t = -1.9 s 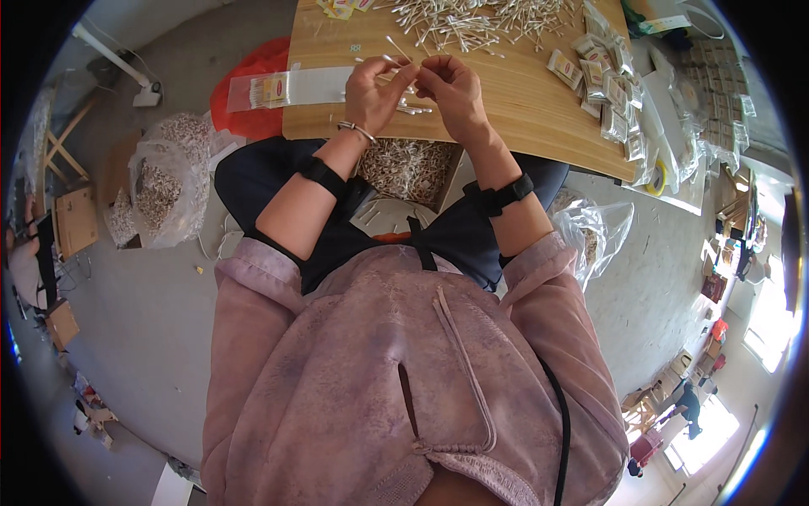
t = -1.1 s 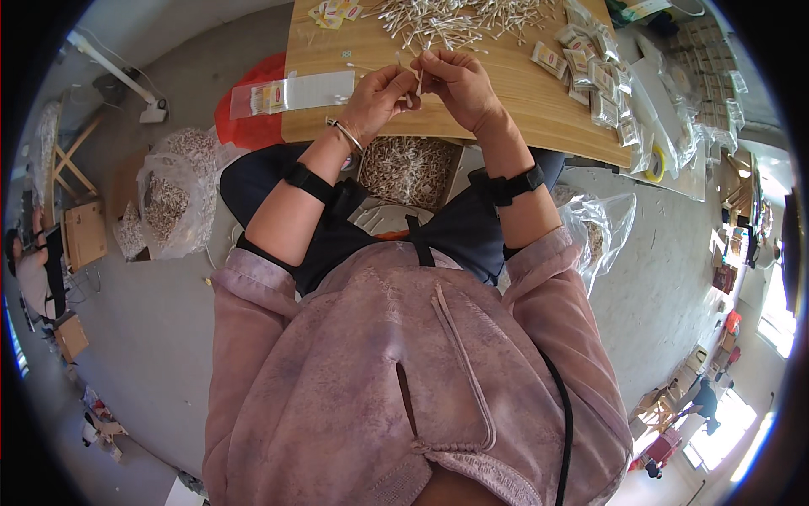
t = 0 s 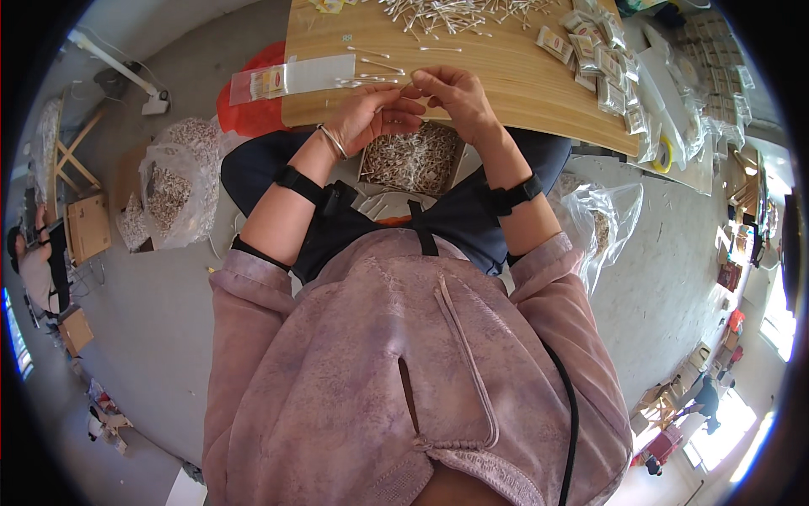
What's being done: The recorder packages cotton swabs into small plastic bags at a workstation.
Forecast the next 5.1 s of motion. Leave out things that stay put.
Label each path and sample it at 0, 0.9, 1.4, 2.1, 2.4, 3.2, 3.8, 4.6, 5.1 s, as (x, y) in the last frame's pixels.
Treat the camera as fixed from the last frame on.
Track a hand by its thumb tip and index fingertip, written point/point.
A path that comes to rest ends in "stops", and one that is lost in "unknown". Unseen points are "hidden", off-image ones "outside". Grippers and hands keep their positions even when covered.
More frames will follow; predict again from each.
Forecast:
single cotton swab: (406, 86) (414, 83) (404, 90) (400, 71) (392, 68) (412, 93) hidden hidden hidden
left hand: (395, 88)/(418, 97) (405, 86)/(405, 90) (399, 86)/(399, 95) (390, 72)/(396, 73) (399, 70)/(399, 69) (370, 107)/(358, 79) (383, 101)/(349, 59) (383, 98)/(362, 58) (357, 84)/(353, 58)
right hand: (421, 73)/(418, 78) (423, 70)/(425, 80) (413, 91)/(416, 87) (412, 82)/(416, 81) (406, 80)/(408, 79) (422, 110)/(426, 108) (383, 74)/(376, 68) (410, 60)/(408, 47) (396, 65)/(399, 47)

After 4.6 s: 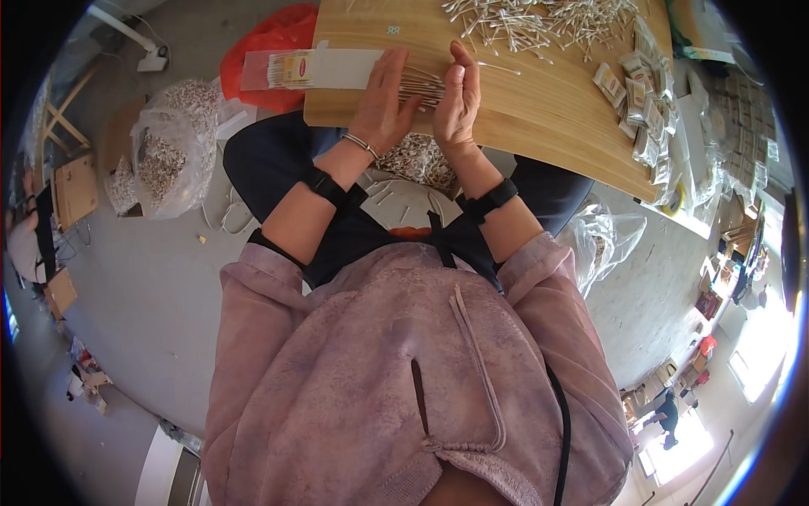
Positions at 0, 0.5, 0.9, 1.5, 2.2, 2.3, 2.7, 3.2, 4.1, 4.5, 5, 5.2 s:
bunch of cotton swabs: (421, 87) (412, 86) (395, 83) (389, 80) (406, 72) stops
single cotton swab: hidden hidden hidden hidden hidden hidden hidden (406, 81) (453, 71) (431, 94) (408, 130) (403, 115)
left hand: (416, 98)/(400, 51) (390, 79)/(391, 49) (368, 68)/(371, 43) (362, 67)/(368, 44) (360, 63)/(364, 42) (354, 62)/(361, 43) (397, 57)/(392, 62) (403, 58)/(405, 62) (425, 163)/(445, 149) (425, 86)/(436, 85) (404, 124)/(409, 128) (394, 120)/(391, 117)
right hand: (459, 69)/(456, 49) (441, 69)/(444, 46) (395, 125)/(412, 78) (389, 119)/(406, 67) (410, 105)/(417, 97) (412, 102)/(419, 95) (418, 90)/(425, 85) (411, 88)/(421, 85) (454, 88)/(443, 89) (443, 102)/(441, 100) (414, 141)/(416, 142) (411, 125)/(417, 122)

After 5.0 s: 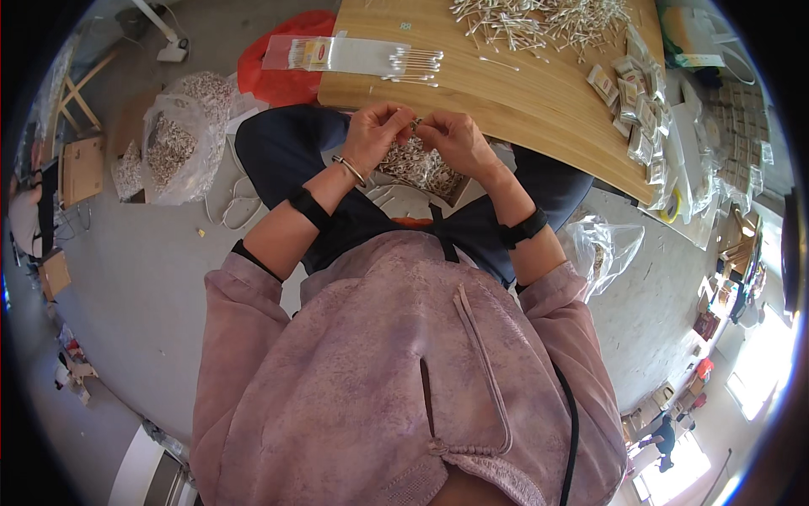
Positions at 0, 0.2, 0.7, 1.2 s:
single cotton swab: (415, 121) (411, 109) (414, 90) (418, 92)
left hand: (410, 114)/(415, 120) (401, 112)/(399, 111) (402, 97)/(400, 74) (404, 96)/(404, 86)
right hand: (420, 132)/(421, 135) (417, 118)/(423, 116) (422, 100)/(431, 83) (450, 97)/(430, 87)

